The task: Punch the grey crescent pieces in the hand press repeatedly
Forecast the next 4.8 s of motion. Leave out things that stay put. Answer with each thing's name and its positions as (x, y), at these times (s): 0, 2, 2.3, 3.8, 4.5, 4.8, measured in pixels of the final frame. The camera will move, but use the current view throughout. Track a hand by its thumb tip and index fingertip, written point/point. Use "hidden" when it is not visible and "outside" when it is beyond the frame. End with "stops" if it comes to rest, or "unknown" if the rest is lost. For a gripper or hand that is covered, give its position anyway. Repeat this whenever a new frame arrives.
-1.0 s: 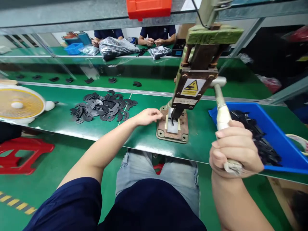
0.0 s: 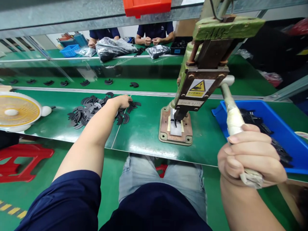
tape-wrapped press lever: (234, 121) (234, 123) (234, 122) outside (272, 76) (272, 76)
grey crescent piece: (175, 121) (175, 121) (175, 121) (174, 120) (176, 150) (173, 147)
grey crescent piece: (132, 103) hidden (169, 121) (167, 122) (167, 147) (166, 145)
small black plastic strip: hidden hidden hidden (174, 122) (181, 149) (181, 149)
right hand: (227, 158)/(229, 161) (227, 160)/(230, 162) (226, 160)/(230, 162) (299, 108)/outside (172, 148)/(174, 146) (176, 150)/(176, 146)

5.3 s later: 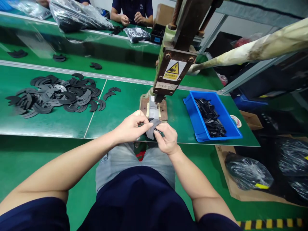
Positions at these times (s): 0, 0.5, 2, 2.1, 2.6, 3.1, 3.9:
grey crescent piece: (154, 128) (157, 126) (132, 68) stops
grey crescent piece: (150, 128) (153, 128) (132, 66) stops
left hand: (152, 125)/(146, 131) (155, 125)/(146, 128) (98, 123)/(98, 121) (99, 121)/(98, 120) (106, 109)/(104, 108) (119, 122)/(116, 120) (121, 120)/(118, 119)
right hand: (155, 133)/(154, 130) (156, 134)/(155, 131) (174, 130)/(173, 124) (174, 130)/(174, 125) (173, 128)/(173, 125) (208, 120)/(215, 108) (212, 112)/(216, 112)

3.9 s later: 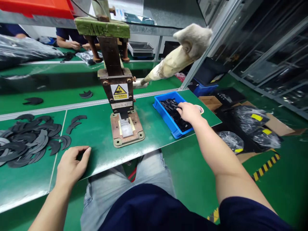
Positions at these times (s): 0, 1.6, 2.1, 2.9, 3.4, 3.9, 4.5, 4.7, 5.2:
tape-wrapped press lever: (171, 64) (158, 101) (157, 108) (156, 108) (156, 108) (155, 108) stops
grey crescent piece: (79, 117) (79, 117) (79, 117) (81, 114) (103, 134) (105, 141) (101, 132) (106, 123) (119, 122)
small black plastic strip: (179, 109) (123, 122) (123, 121) (123, 121) (123, 121) (123, 121) (123, 121) (123, 121) hidden
left hand: (90, 149)/(89, 148) (118, 125)/(122, 123) (97, 117)/(99, 113) (81, 112)/(81, 112) (105, 134)/(103, 128) (108, 145)/(106, 142) (102, 136)/(96, 135) (112, 127)/(106, 127) (123, 119)/(116, 123)
right hand: (175, 109)/(179, 108) (152, 121)/(155, 117) (150, 134)/(153, 135) unknown

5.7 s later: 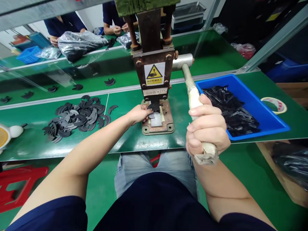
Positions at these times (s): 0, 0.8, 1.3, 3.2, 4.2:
tape-wrapped press lever: (194, 101) (197, 99) (197, 99) (252, 22) (257, 15)
grey crescent piece: (151, 111) (145, 113) (145, 113) (149, 112) (148, 137)
grey crescent piece: (112, 108) (112, 105) (133, 115) (148, 113) (147, 133)
small black plastic strip: hidden hidden hidden (150, 113) (149, 139)
left hand: (154, 111)/(149, 113) (113, 107)/(113, 105) (133, 115)/(132, 112) (150, 111)/(145, 114) (144, 131)/(138, 128)
right hand: (192, 140)/(190, 137) (188, 137)/(191, 134) (187, 136)/(191, 134) (203, 84)/(231, 38) (152, 140)/(150, 137)

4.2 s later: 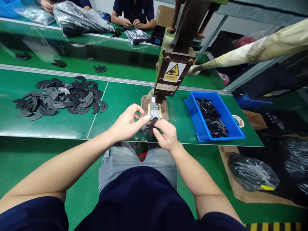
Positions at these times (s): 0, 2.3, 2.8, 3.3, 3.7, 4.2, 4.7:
grey crescent piece: (152, 126) (123, 71) stops
grey crescent piece: (147, 125) (123, 69) stops
grey crescent piece: (103, 107) (118, 102) (119, 106) (125, 108) stops
small black plastic strip: hidden hidden hidden (224, 113) (159, 127) (158, 126) (155, 107)
left hand: (151, 119)/(144, 117) (112, 104)/(116, 104) (113, 111)/(120, 107) (119, 110)/(117, 109) (157, 132)/(158, 125) (149, 126)/(150, 124) (150, 108)/(153, 108)

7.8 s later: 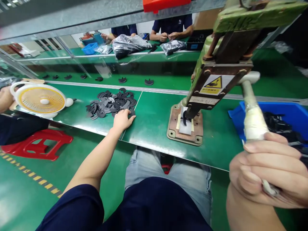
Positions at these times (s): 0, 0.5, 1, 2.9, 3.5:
tape-wrapped press lever: (255, 125) hidden hidden outside outside
grey crescent piece: (184, 118) (184, 118) (184, 118) (182, 121) (196, 150)
grey crescent piece: (131, 114) (157, 120) (166, 117) (173, 123) (184, 147)
small black plastic strip: hidden hidden hidden (184, 123) (200, 150)
left hand: (135, 117)/(130, 114) (155, 121)/(156, 120) (170, 120)/(168, 120) (183, 119)/(175, 124) (194, 146)/(182, 148)

